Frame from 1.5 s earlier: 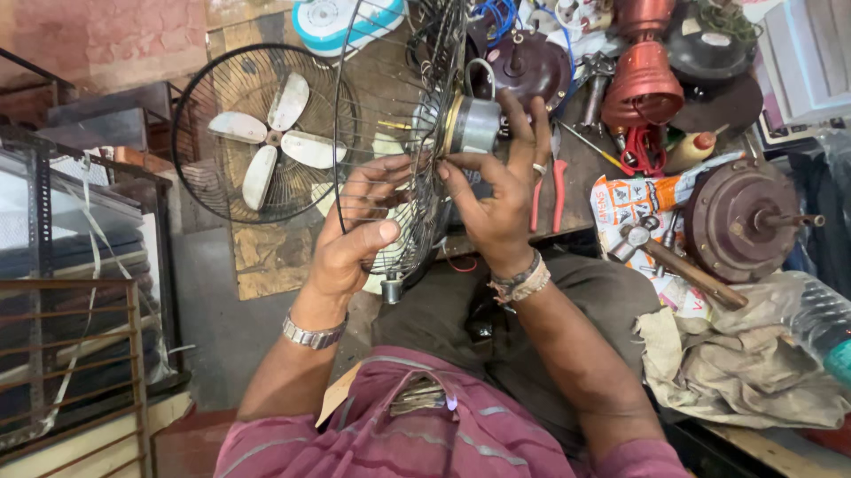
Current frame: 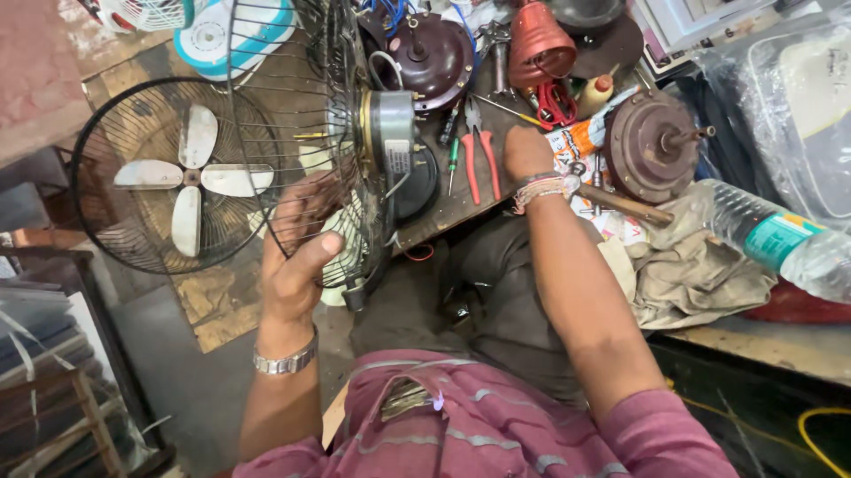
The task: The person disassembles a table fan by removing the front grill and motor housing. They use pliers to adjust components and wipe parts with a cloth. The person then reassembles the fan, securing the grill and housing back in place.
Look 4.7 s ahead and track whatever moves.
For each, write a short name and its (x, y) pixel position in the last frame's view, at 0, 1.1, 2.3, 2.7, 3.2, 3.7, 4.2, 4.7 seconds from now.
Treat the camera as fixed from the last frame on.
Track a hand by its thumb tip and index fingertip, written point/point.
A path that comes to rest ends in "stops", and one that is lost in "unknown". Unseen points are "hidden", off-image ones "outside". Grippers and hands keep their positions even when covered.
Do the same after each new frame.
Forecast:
table fan with wire grill and motor: (356, 133) (443, 151) (469, 155) (471, 153) (473, 150) (474, 148) (455, 123) (422, 126)
left hand: (333, 241)/(326, 174) (438, 225)/(456, 157) (464, 218)/(480, 154) unknown
right hand: (511, 142)/(512, 145) outside outside outside outside outside outside (455, 130)/(466, 118)

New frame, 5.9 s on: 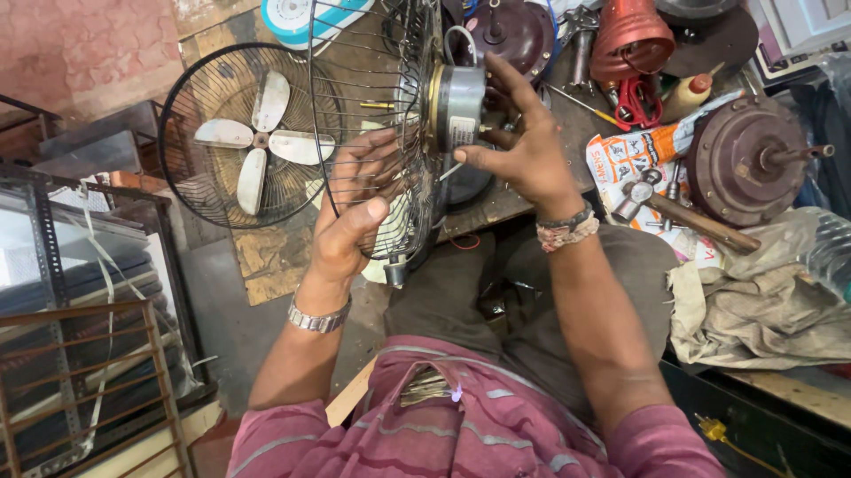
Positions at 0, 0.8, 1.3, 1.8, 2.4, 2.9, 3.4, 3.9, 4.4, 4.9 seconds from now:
left hand: (379, 206)/(385, 134) (361, 212)/(376, 138) (375, 216)/(383, 142) (373, 204)/(383, 132) (380, 196)/(392, 128) (381, 200)/(390, 134) (378, 202)/(387, 136) (376, 204)/(384, 139) (377, 204)/(384, 140) (370, 202)/(380, 146)
right hand: (456, 158)/(487, 57) (549, 147)/(546, 133) (563, 152)/(564, 155) (565, 144)/(574, 145) (441, 136)/(442, 124) (441, 139)/(441, 130) (433, 138)/(439, 125) (432, 141)/(444, 126) (416, 163)/(441, 126) (413, 166)/(446, 124)

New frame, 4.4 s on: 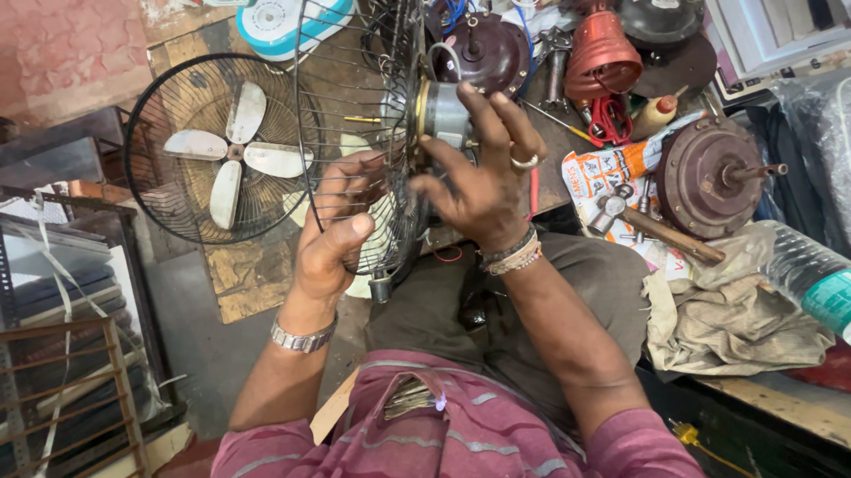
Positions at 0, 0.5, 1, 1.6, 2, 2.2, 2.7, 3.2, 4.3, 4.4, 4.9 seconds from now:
left hand: (362, 224)/(368, 157) (355, 221)/(364, 163) (357, 222)/(367, 159) (362, 223)/(376, 156) (364, 222)/(374, 156) (363, 221)/(372, 155) (366, 226)/(376, 158) (370, 226)/(378, 147) (284, 207)/(348, 145) (334, 231)/(361, 152) (359, 223)/(369, 147)
right hand: (403, 181)/(427, 143) (399, 184)/(432, 142) (397, 191)/(428, 148) (423, 158)/(425, 147) (425, 161)/(427, 147) (424, 159)/(428, 148) (441, 161)/(487, 74) (436, 168)/(469, 79) (435, 161)/(442, 135) (426, 163)/(430, 145) (414, 160)/(424, 150)

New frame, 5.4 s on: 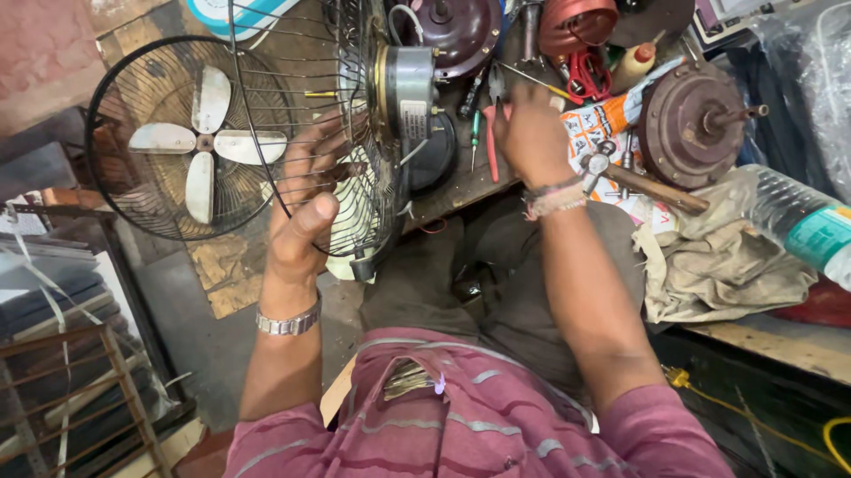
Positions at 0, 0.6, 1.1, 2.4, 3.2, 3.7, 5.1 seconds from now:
red-handled pliers: (496, 122) (539, 140) (500, 184) hidden (423, 170) hidden hidden
right hand: (488, 114)/(512, 98) (520, 107)/(511, 131) (571, 166)/(537, 131) (548, 123)/(530, 104) (559, 173)/(504, 142) (538, 142)/(513, 113) (539, 135)/(513, 106)

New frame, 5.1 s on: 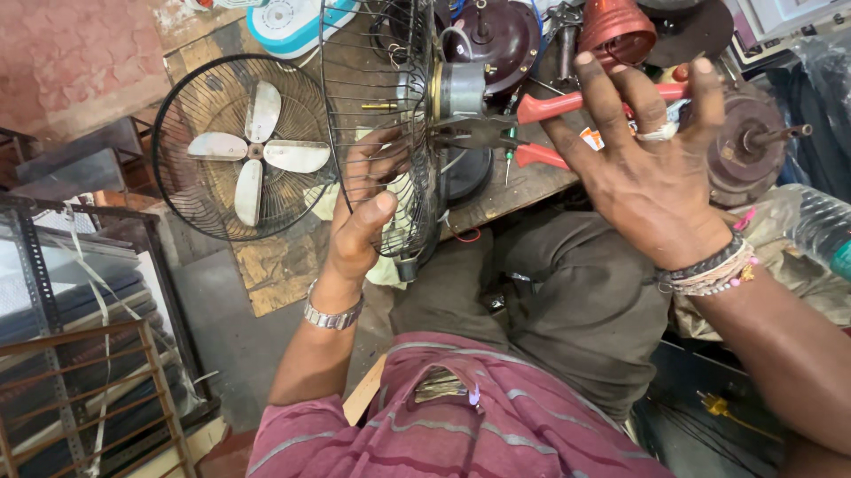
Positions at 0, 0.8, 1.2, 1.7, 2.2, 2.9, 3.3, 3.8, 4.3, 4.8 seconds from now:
red-handled pliers: (537, 131) (538, 139) (534, 136) (523, 154) (534, 134) (531, 137) (525, 136) (564, 154) (530, 157) (527, 155)
left hand: (388, 199)/(393, 127) (388, 202)/(391, 128) (390, 200)/(392, 126) (386, 199)/(382, 121) (388, 200)/(390, 123) (386, 201)/(391, 130) (384, 199)/(389, 129) (398, 193)/(356, 115) (387, 111)/(299, 19) (356, 66)/outside
right hand: (585, 145)/(560, 116) (585, 165)/(562, 138) (580, 154)/(559, 127) (599, 195)/(550, 163) (578, 147)/(549, 116) (581, 158)/(545, 130) (598, 168)/(520, 129) (567, 176)/(565, 158) (512, 168)/(521, 141) (459, 126)/(469, 66)

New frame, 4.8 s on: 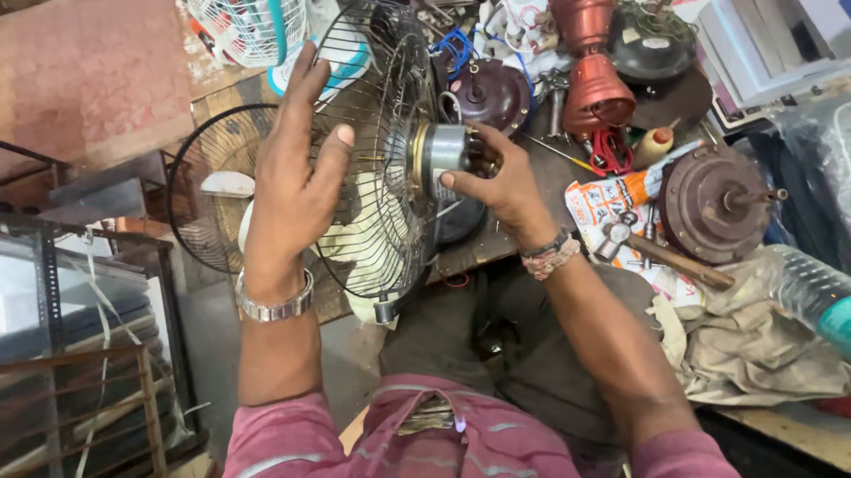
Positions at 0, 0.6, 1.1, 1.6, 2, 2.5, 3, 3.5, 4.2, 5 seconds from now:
red-handled pliers: (521, 205) (518, 203) (531, 201) (537, 115) (511, 111) (513, 115) (504, 132) (507, 125) (507, 127) (507, 139)
left hand: (344, 131)/(319, 67) (389, 130)/(391, 104) (391, 152)/(394, 114) (394, 154)/(397, 134) (389, 156)/(396, 131) (379, 163)/(384, 137) (378, 160)/(384, 137) (381, 157)/(388, 140) (395, 127)/(395, 121) (398, 122)/(401, 114)
right hand: (448, 180)/(460, 126) (507, 226)/(530, 195) (518, 197)/(525, 186) (562, 130)/(556, 116) (548, 130)/(544, 118) (545, 135)/(538, 116) (549, 165)/(513, 142) (539, 150)/(520, 122) (535, 147)/(534, 126) (547, 174)/(514, 148)

